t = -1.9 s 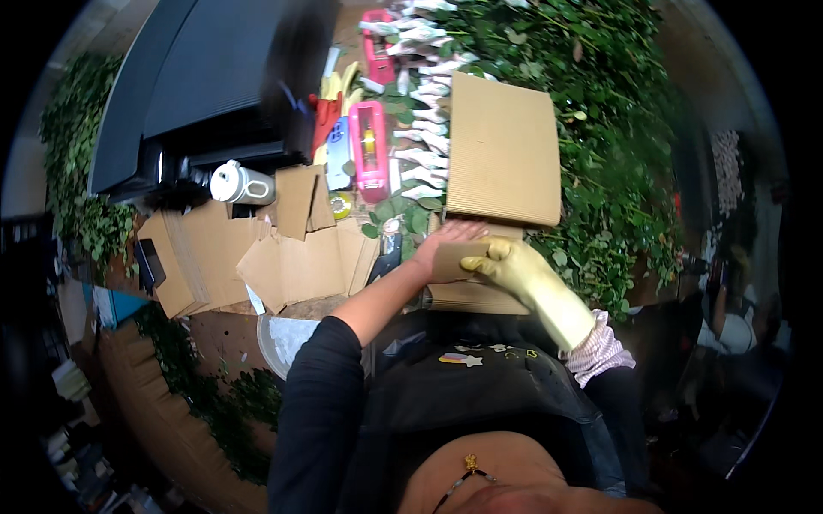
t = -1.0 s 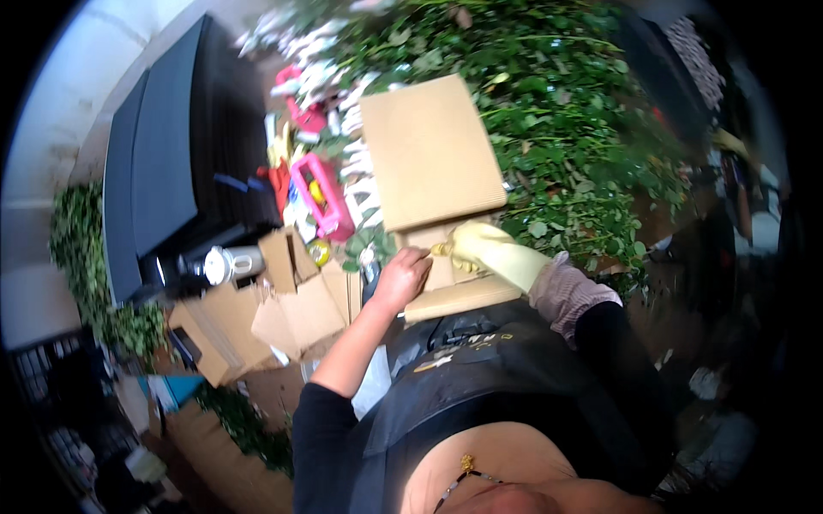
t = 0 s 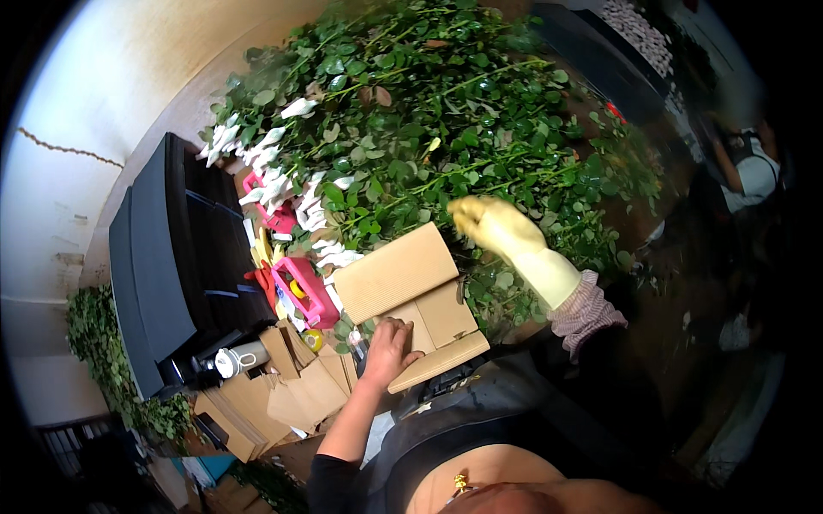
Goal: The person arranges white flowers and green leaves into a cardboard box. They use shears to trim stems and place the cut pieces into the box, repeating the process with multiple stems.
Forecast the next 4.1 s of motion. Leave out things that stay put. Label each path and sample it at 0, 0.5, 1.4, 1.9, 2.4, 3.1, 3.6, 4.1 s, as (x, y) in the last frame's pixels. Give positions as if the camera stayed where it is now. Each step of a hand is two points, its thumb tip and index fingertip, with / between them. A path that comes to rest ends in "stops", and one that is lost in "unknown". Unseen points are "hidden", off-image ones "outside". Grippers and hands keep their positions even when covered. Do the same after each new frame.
leafy rose stem: (431, 212) (442, 204) (491, 328) stops
leafy rose stem: hidden hidden (441, 171) (481, 261) (487, 316) stops
leafy rose stem: hidden hidden hidden hidden (440, 206) (442, 210) (494, 297) (486, 305)
left hand: (421, 355)/(410, 323) (419, 349)/(409, 323) (420, 349)/(414, 334) (422, 357)/(409, 318) (417, 353)/(416, 334) (411, 345)/(411, 335) stops
right hand: (457, 215)/(452, 205) (508, 197)/(495, 194) (446, 182)/(447, 165) (540, 246)/(526, 243) (447, 216)/(438, 203) (483, 187)/(456, 179) (512, 286)/(498, 281) (458, 184)/(450, 166)

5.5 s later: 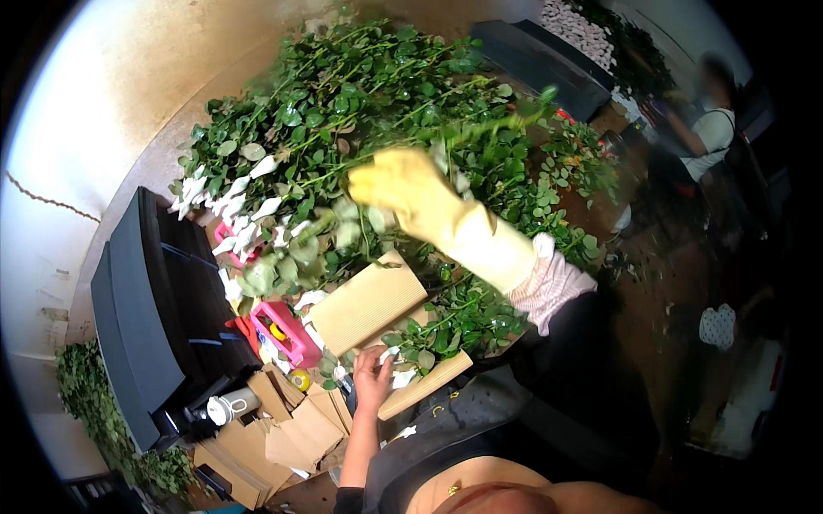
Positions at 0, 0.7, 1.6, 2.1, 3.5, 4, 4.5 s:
leafy rose stem: (366, 199) (420, 187) (455, 312) (455, 312) (455, 312) (455, 312) hidden
leafy rose stem: hidden hidden (386, 220) (352, 239) (387, 167) (456, 293) (443, 302)
left hand: (390, 360)/(385, 350) (391, 359)/(385, 349) (392, 360)/(376, 339) (383, 350)/(377, 342) (384, 348)/(376, 339) (384, 347)/(375, 333) (390, 339)/(376, 331)
right hand: (394, 195)/(373, 195) (449, 184)/(430, 177) (413, 228)/(408, 222) (384, 233)/(360, 225) (406, 163)/(399, 155) (483, 277)/(470, 270) (407, 338)/(407, 322)

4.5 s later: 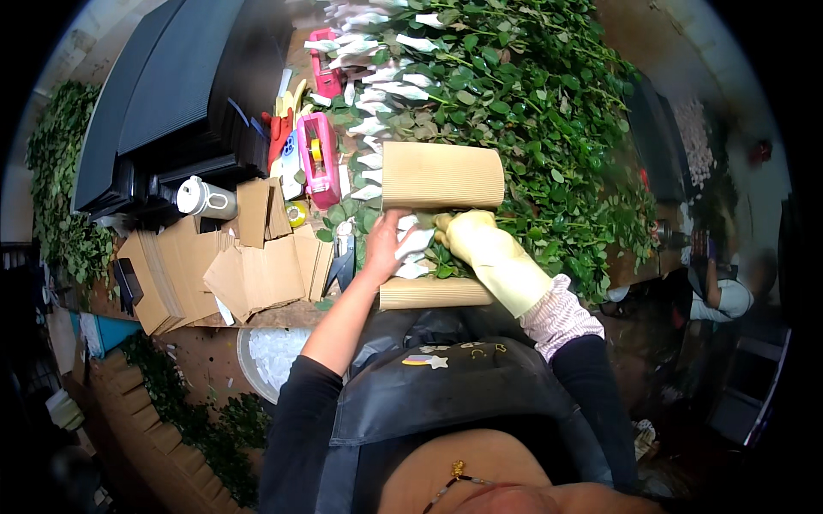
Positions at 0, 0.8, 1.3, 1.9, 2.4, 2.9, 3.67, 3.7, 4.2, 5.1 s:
white mesh bud sleeves: (406, 222) (356, 243) (376, 218) (373, 228) (384, 250) (380, 263) (242, 369) (242, 369) hidden hidden
left hand: (413, 230)/(404, 214) (357, 234)/(359, 234) (361, 216)/(366, 225) (357, 226)/(361, 232) (398, 250)/(388, 253) (400, 271)/(385, 266) (340, 319)/(325, 309) (359, 296)/(344, 287) (406, 284)/(392, 240) (409, 264)/(387, 238)
right hand: (435, 238)/(441, 225) (434, 232)/(444, 225) (429, 235)/(437, 220) (432, 239)/(435, 221) (424, 256)/(429, 249) (432, 273)/(429, 262) (413, 279)/(418, 275) (412, 277)/(418, 273) (427, 263)/(425, 256) (421, 249)/(427, 248)

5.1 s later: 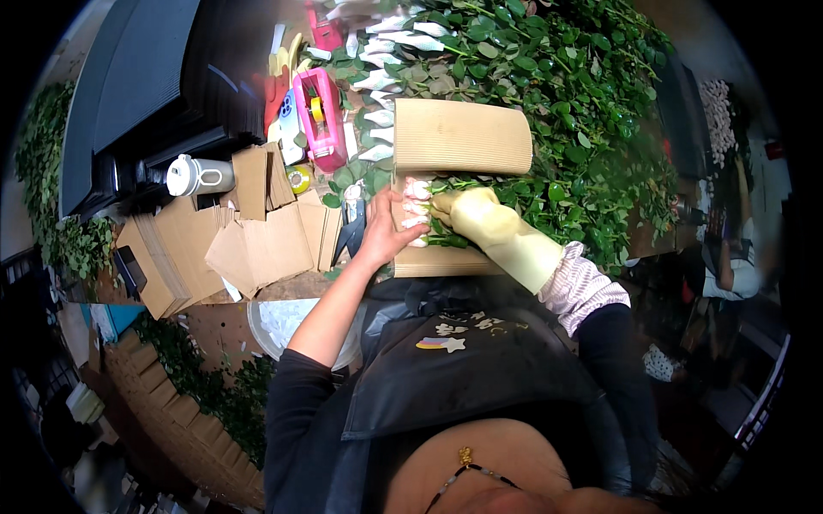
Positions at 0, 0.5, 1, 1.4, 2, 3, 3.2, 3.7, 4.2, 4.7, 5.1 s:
corrugated cardboard wrapping sheet: (459, 163) (459, 163) (459, 163) (459, 163) (459, 163) (460, 155) (489, 200) (457, 216) (452, 202) (479, 172) (473, 183)
small cardboard divider: (251, 182) (251, 182) (251, 182) (251, 182) (251, 182) (251, 182) (251, 182) (251, 182) (251, 182) (254, 184) (328, 196)
leafy rose stem: (491, 209) (496, 209) (493, 208) hidden hidden (508, 200) hidden hidden hidden hidden hidden
left hand: (424, 228)/(400, 199) (425, 212)/(412, 200) (424, 213)/(404, 185) (423, 196)/(410, 175) (420, 193)/(402, 180) (419, 197)/(402, 184) (408, 199)/(402, 182) (449, 228)/(457, 187) (450, 232)/(466, 190) (460, 213)/(471, 184) (461, 218)/(469, 187)
right hand: (436, 212)/(443, 210) (438, 211)/(443, 196) (440, 199)/(447, 196) (438, 204)/(445, 198) (438, 180)/(438, 174) (534, 141)/(521, 123) (529, 200)/(513, 177) (458, 235)/(452, 198) (454, 257)/(452, 247) (265, 170)/(255, 166) (338, 191)/(344, 182)

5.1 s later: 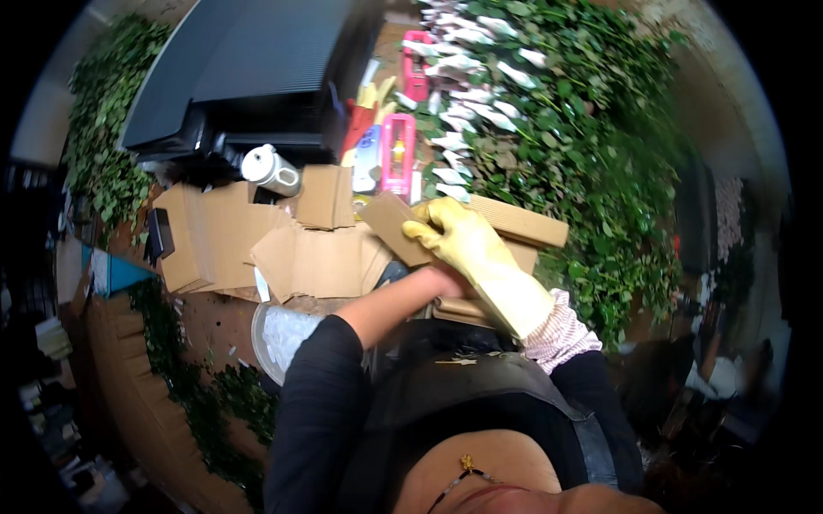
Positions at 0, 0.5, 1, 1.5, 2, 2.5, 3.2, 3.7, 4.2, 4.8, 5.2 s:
corrugated cardboard wrapping sheet: (508, 251) (496, 266) (497, 263) (504, 259) stops
small cardboard divider: (401, 229) (479, 271) (469, 268) (471, 264) (468, 261) (469, 261) (475, 256) stops
flat cardboard strip: (383, 216) (403, 230) stops
leafy rose stem: hidden hidden hidden hidden hidden (560, 196) (604, 221) (537, 304) (527, 310) stops
leafy rose stem: hidden hidden hidden hidden hidden hidden hidden hidden (569, 182) (520, 200) (554, 173)
left hand: (492, 279)/(503, 253) (482, 281)/(495, 245) (446, 270)/(456, 259) (453, 276)/(456, 268) (448, 272)/(451, 265) (445, 272)/(450, 266) (448, 279)/(456, 261) (443, 292)/(452, 272) (444, 297)/(452, 281) stops
right hand: (411, 227)/(416, 221) (490, 272)/(489, 274) (476, 264)/(480, 274) (560, 223)/(557, 209) (595, 188)/(593, 172) (557, 215)/(557, 193) (603, 237)/(599, 223) (567, 318)/(565, 312) (576, 183)/(583, 153) (546, 219)/(542, 202) (571, 195)/(570, 175)

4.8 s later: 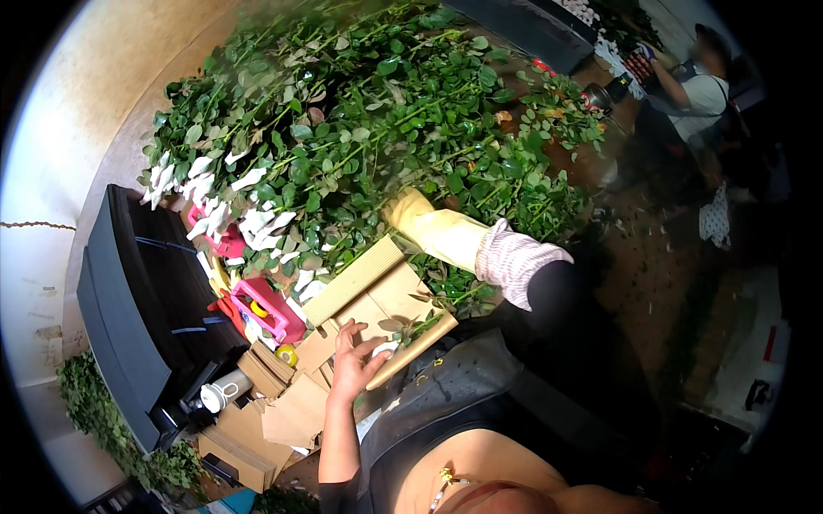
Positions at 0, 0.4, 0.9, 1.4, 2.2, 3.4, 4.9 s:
leafy rose stem: (375, 218) (359, 184) (448, 275) (446, 289) stops
leafy rose stem: hidden hidden hidden (398, 222) (450, 261) (442, 277) (442, 277)
leafy rose stem: hidden hidden hidden hidden hidden (359, 228) (358, 182)
left hand: (389, 357)/(383, 342) (387, 354)/(382, 339) (392, 350)/(355, 315) (385, 348)/(376, 329) (382, 336)/(352, 309) (368, 323)/(362, 315) (374, 328)/(367, 319)
right hand: (403, 211)/(388, 203) (383, 187)/(367, 173) (480, 251)/(453, 254) (403, 226)/(405, 220) (482, 251)/(480, 254) (404, 199)/(373, 195) (375, 173)/(363, 167)

